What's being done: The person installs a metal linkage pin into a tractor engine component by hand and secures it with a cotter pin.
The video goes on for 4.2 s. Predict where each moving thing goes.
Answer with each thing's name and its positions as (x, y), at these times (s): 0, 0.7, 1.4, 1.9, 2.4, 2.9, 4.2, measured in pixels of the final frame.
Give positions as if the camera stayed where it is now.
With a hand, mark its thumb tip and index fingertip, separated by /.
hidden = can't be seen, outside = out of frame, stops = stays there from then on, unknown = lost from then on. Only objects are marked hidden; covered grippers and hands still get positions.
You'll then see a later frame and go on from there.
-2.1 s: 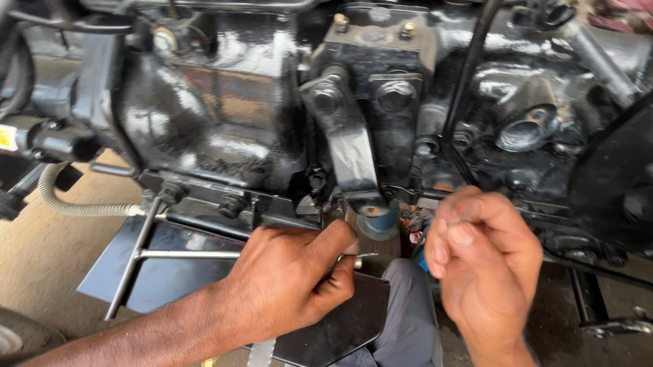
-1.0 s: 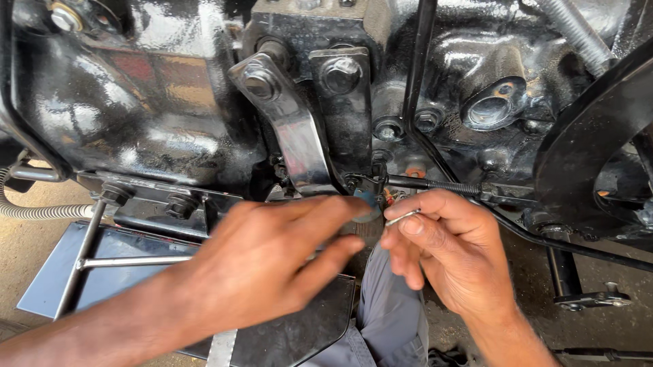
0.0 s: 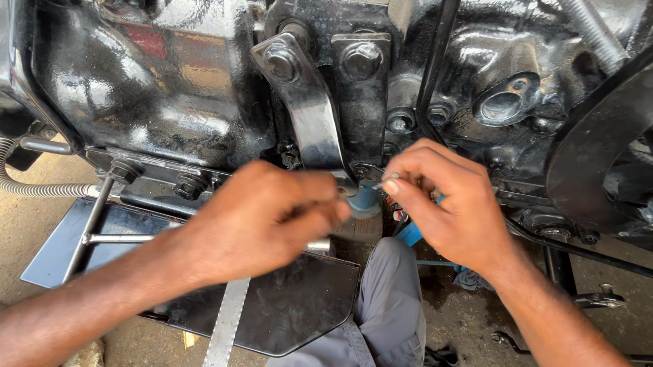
thick silver cotter pin: (384, 182) (367, 172) hidden hidden hidden hidden hidden
left hand: (321, 212)/(319, 220) (314, 171)/(340, 163) (321, 174)/(340, 170) (336, 170)/(334, 168) (354, 177)/(333, 170) (360, 175)/(333, 173) (355, 174)/(340, 171)
right hand: (395, 183)/(394, 181) (376, 174)/(374, 167) (372, 182)/(368, 171) (373, 180)/(370, 172) (374, 176)/(369, 167) (380, 176)/(380, 164) (376, 180)/(377, 168)

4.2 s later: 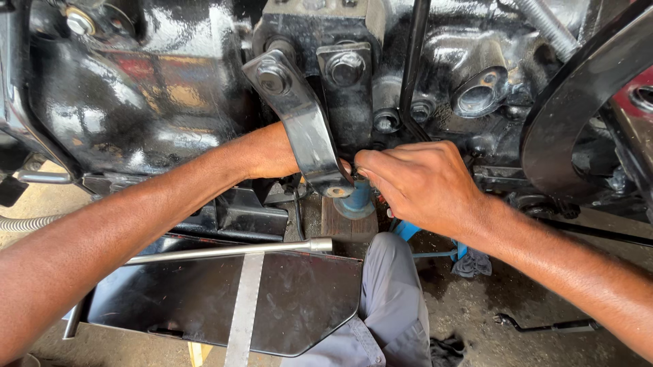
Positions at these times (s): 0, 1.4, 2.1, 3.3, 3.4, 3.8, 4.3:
left hand: (345, 170)/(329, 170) (343, 175)/(325, 173) (350, 175)/(329, 175) (348, 175)/(345, 168) (346, 176)/(339, 168) (327, 160)/(316, 165) (328, 159)/(320, 164)
right hand: (364, 173)/(364, 162) (368, 176)/(368, 167) (366, 174)/(368, 175) (373, 183)/(375, 174) (381, 186)/(376, 175) (383, 193)/(377, 185) (382, 196)/(372, 182)

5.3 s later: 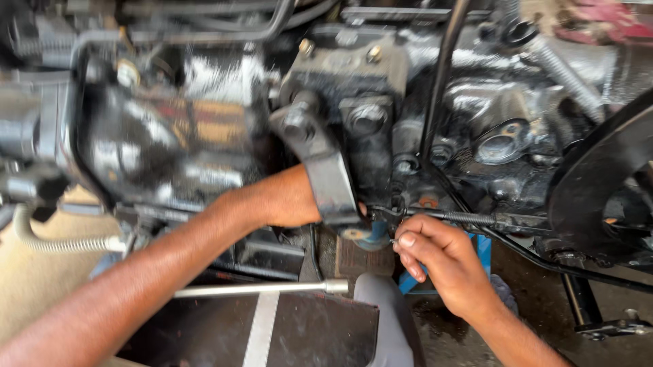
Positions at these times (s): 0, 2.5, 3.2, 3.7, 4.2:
thick silver cotter pin: hidden (470, 310) (473, 307) (498, 318) hidden
right hand: (406, 237)/(401, 248) (472, 311)/(474, 312) (475, 317)/(475, 317) (504, 335)/(512, 332) (490, 309)/(494, 305)

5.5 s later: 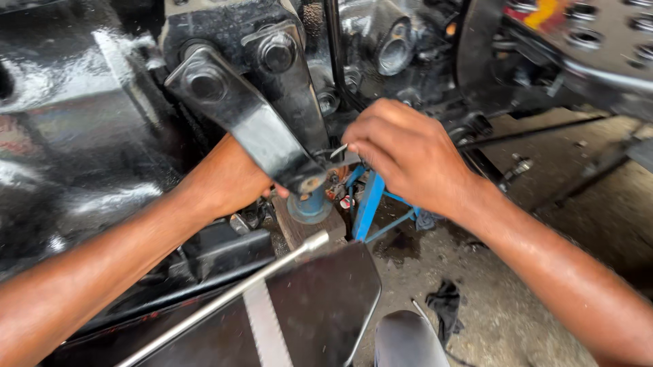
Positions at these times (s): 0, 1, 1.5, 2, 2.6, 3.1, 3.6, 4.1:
thick silver cotter pin: (339, 151) (329, 158) (329, 164) (329, 163) (334, 164) hidden hidden hidden
left hand: (288, 158)/(300, 163) (316, 174)/(303, 173) (318, 170)/(305, 175) (323, 172)/(297, 181) (325, 174)/(288, 196) (328, 168)/(317, 185) (317, 174)/(303, 188) (320, 176)/(302, 191)
right hand: (355, 145)/(352, 137) (351, 160)/(341, 144) (360, 161)/(341, 147) (346, 163)/(345, 149) (347, 164)/(343, 150) (357, 163)/(340, 154) (356, 167)/(335, 152) (346, 170)/(338, 157)

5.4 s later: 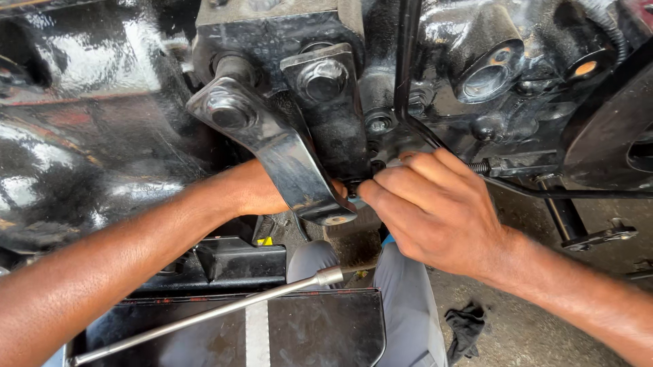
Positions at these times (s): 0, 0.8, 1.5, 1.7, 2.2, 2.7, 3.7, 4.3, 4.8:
left hand: (342, 198)/(327, 203) (346, 200)/(315, 201) (349, 204)/(323, 207) (348, 203)/(324, 206) (347, 207)/(334, 213) (346, 205)/(329, 211) (339, 199)/(323, 200) (340, 193)/(302, 201) (313, 182)/(286, 183)
right hand: (381, 201)/(369, 189) (375, 212)/(369, 213) (368, 222)/(361, 212) (364, 217)/(354, 212) (356, 213)/(347, 214) (362, 215)/(352, 207) (359, 213)/(348, 204) (351, 198)/(338, 198) (353, 193)/(341, 194)

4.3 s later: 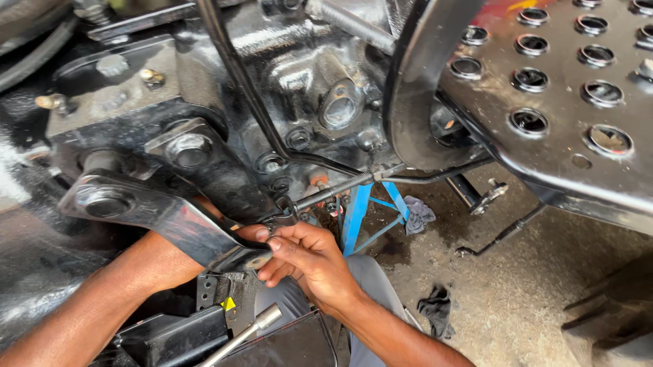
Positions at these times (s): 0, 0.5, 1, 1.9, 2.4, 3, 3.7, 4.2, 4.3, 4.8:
thick silver cotter pin: hidden hidden hidden (531, 110) (508, 102) (508, 102) hidden hidden hidden hidden
thin silver cotter pin: hidden hidden hidden hidden hidden hidden (302, 227) (303, 223) (304, 222) (283, 229)
left hand: (263, 238)/(229, 256) (242, 232)/(215, 241) (250, 240)/(240, 241) (241, 231)/(246, 226) (243, 218)/(248, 210) (231, 220)/(238, 212) (252, 238)/(255, 230) (263, 240)/(265, 234) (263, 243)/(266, 236) (268, 245)/(264, 242)
right hand: (277, 239)/(267, 242) (279, 233)/(270, 237) (283, 239)/(272, 236) (606, 141)/(621, 123) outside outside (332, 244)/(317, 232) (324, 225)/(312, 216) (320, 225)/(313, 213) (295, 230)/(293, 222)

